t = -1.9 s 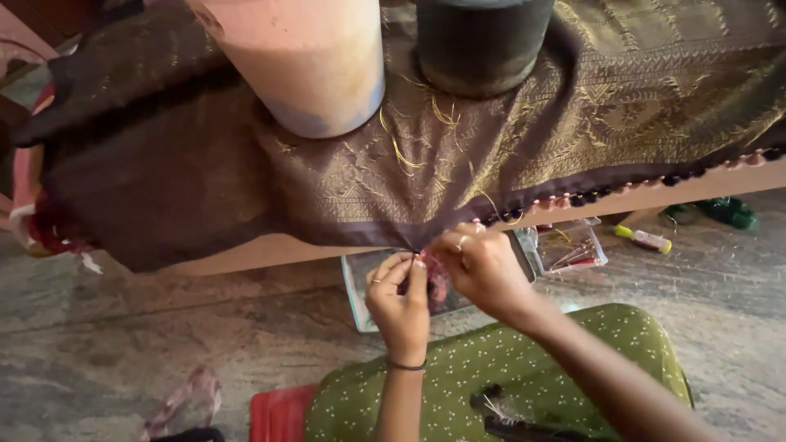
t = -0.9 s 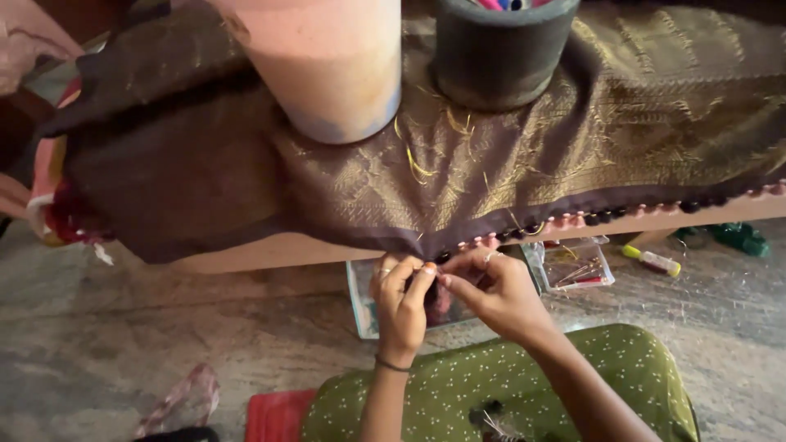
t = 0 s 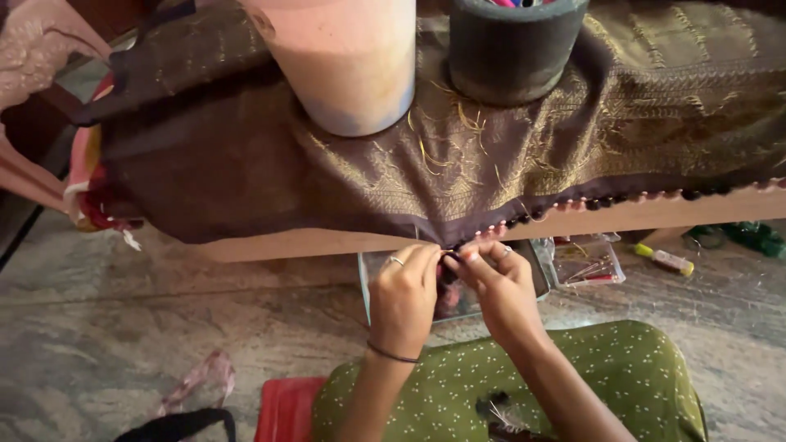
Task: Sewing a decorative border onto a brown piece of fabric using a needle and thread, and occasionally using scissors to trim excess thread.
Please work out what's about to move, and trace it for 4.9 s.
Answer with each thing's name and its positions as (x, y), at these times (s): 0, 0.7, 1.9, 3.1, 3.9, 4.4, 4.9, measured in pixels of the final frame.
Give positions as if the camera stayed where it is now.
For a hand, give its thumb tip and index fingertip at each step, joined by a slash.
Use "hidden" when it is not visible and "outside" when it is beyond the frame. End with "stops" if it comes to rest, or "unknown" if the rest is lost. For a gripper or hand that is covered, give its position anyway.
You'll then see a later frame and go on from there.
black-handled scissors: hidden hidden hidden hidden hidden (569, 363) (541, 345)
dark tassel thread bundle: (445, 273) (449, 260) (451, 266) (454, 275) (465, 237) (444, 248) (443, 255)
left hand: (437, 254)/(437, 246) (444, 255)/(441, 254) (442, 250)/(436, 247) (462, 243)/(450, 262) (463, 241)/(452, 245) (427, 251)/(433, 254) (428, 259)/(431, 262)
right hand: (467, 255)/(463, 255) (454, 264)/(455, 254) (458, 247)/(452, 237) (470, 238)/(469, 236) outside (602, 414)/(597, 382) (568, 391)/(579, 397)

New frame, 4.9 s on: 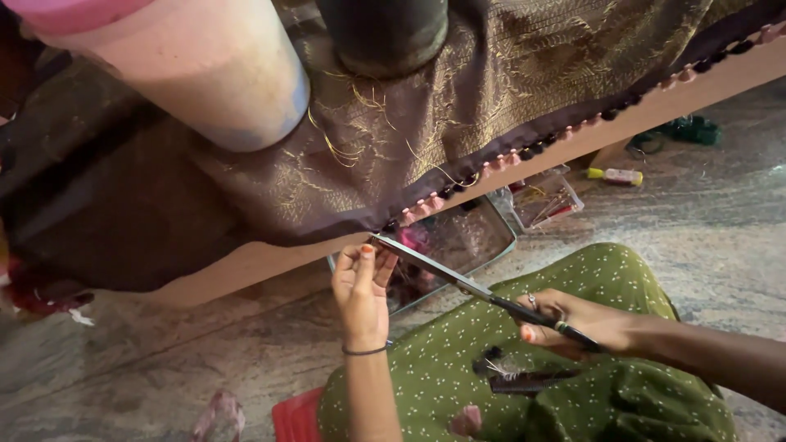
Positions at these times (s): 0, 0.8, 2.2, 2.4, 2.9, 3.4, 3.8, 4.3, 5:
black-handled scissors: (494, 298) (535, 277) (532, 233) (525, 230) (491, 227) (502, 230) (567, 313) hidden hidden
dark tassel thread bundle: (379, 242) (396, 234) (393, 246) (386, 245) (381, 248) (392, 241) (408, 290) (418, 293) (478, 307)
left hand: (366, 250)/(370, 252) (383, 234)/(387, 245) (388, 236)/(400, 244) (392, 246)/(403, 246) (388, 250)/(404, 254) (393, 244)/(403, 244) (393, 276)/(403, 272) (391, 282)/(401, 276) (348, 250)/(354, 249)
right hand: (524, 335)/(539, 335) (571, 310)/(573, 291) (575, 278)/(564, 241) (571, 272)/(558, 234) (530, 264)/(557, 230) (528, 270)/(560, 237) (587, 349)/(613, 329) (444, 330)/(441, 313) (460, 298)/(456, 294)

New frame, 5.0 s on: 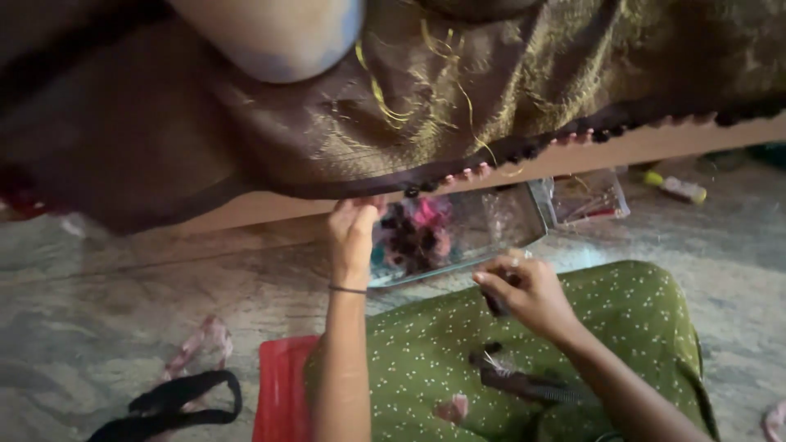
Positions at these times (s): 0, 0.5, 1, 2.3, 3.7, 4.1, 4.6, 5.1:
dark tassel thread bundle: (495, 295) (418, 229) (419, 226) (407, 227) (404, 226) (385, 221) (400, 211) (416, 201)
left hand: (375, 207)/(381, 207) (386, 207)/(385, 220) (388, 207)/(383, 213) (390, 208)/(390, 210) (397, 205)/(395, 217) (376, 201)/(381, 209) (391, 180)/(396, 201) (412, 198)/(425, 198)
right hand: (479, 281)/(475, 277) (407, 229)/(403, 226) (409, 223)/(405, 218) (405, 227)/(414, 210) (410, 214)/(447, 181) (395, 220)/(391, 207) (405, 215)/(398, 208) (426, 167)/(424, 159)

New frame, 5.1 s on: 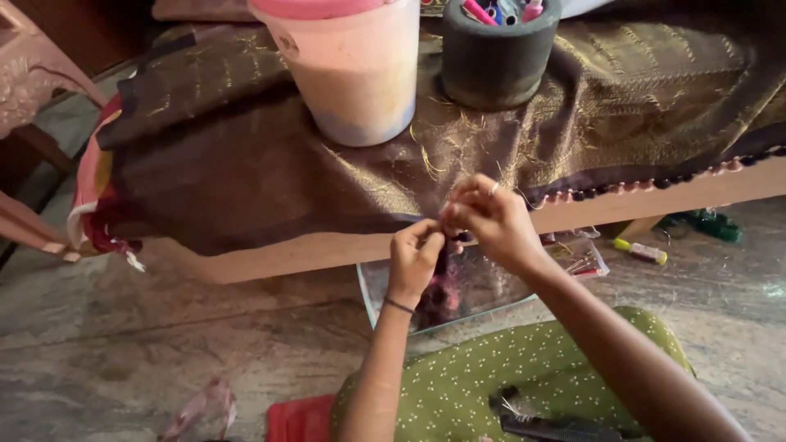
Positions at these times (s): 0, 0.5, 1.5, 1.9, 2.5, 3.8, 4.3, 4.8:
dark brown comb: (559, 431) (559, 431) (559, 431) (559, 431) (538, 411) (531, 280) (484, 164) (498, 195)
dark tassel thread bundle: (447, 236) (442, 225) (428, 247) (438, 263) (427, 249) stops
left hand: (442, 235)/(452, 234) (432, 233)/(450, 231) (431, 249)/(424, 254) (430, 249)/(434, 259) (423, 230)/(423, 244) (423, 234)/(433, 240) (422, 240)/(428, 241) (422, 238)/(426, 250)
right hand: (457, 207)/(456, 201) (464, 166)/(462, 165) (439, 238)/(434, 253) (444, 271)/(436, 272) (577, 428)/(569, 409) (561, 307)/(555, 318) (498, 259)/(464, 247) (508, 267)/(491, 258)

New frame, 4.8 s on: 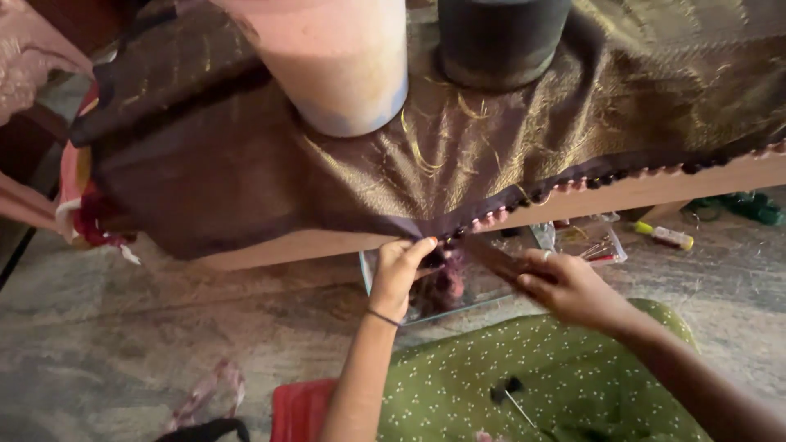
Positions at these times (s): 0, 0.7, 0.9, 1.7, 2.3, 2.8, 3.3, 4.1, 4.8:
dark brown comb: (501, 264) (509, 324) (538, 390) stops
dark tassel thread bundle: (434, 257) (441, 273) (439, 259) (447, 275) (422, 273) (416, 269) (418, 272) (411, 270) (417, 275)
gold thread strand: (515, 185) (515, 185) (515, 185) (515, 185) (486, 242) hidden hidden hidden hidden
left hand: (430, 241)/(434, 253) (436, 254)/(426, 275) (444, 266)/(450, 265) (446, 262)/(455, 268) (438, 260)/(439, 264) (431, 258)/(431, 257) (436, 256)/(434, 253) (430, 253)/(432, 251) (434, 262)/(445, 267)
right hand: (523, 274)/(505, 263) (534, 334)/(523, 333) (541, 381)/(521, 366) (453, 289)/(452, 284) (522, 219)/(521, 216) unknown

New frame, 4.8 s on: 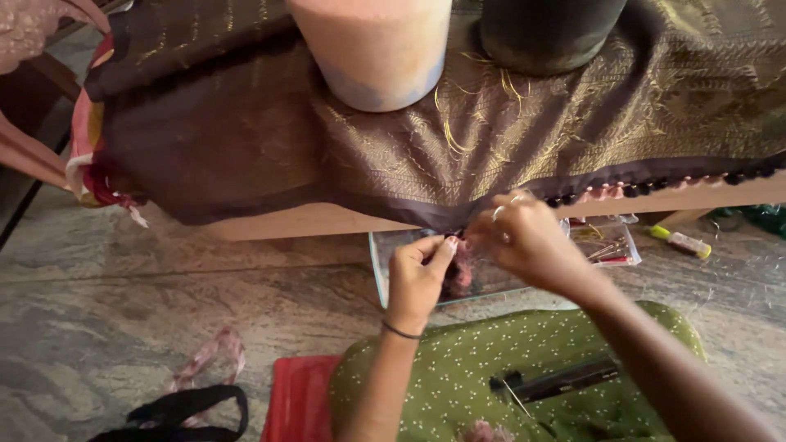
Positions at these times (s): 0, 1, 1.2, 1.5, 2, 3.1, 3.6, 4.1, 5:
dark tassel thread bundle: (434, 254) (426, 256) (430, 255) (433, 253) (429, 252) (436, 246) (448, 244) (443, 232) (455, 260)
left hand: (452, 242)/(462, 248) (443, 243)/(448, 238) (443, 243)/(439, 238) (445, 239)/(441, 236) (444, 240)/(450, 238) (454, 233)/(444, 236) (451, 235)/(448, 245) (457, 238)/(456, 219) (449, 238)/(448, 235)
right hand: (471, 236)/(473, 232) (476, 248)/(467, 237) (444, 225)/(436, 220) (445, 226)/(442, 221) (478, 237)/(469, 233) (466, 242)/(457, 227) (472, 227)/(466, 230) (462, 227)/(455, 233) (466, 241)/(457, 225)

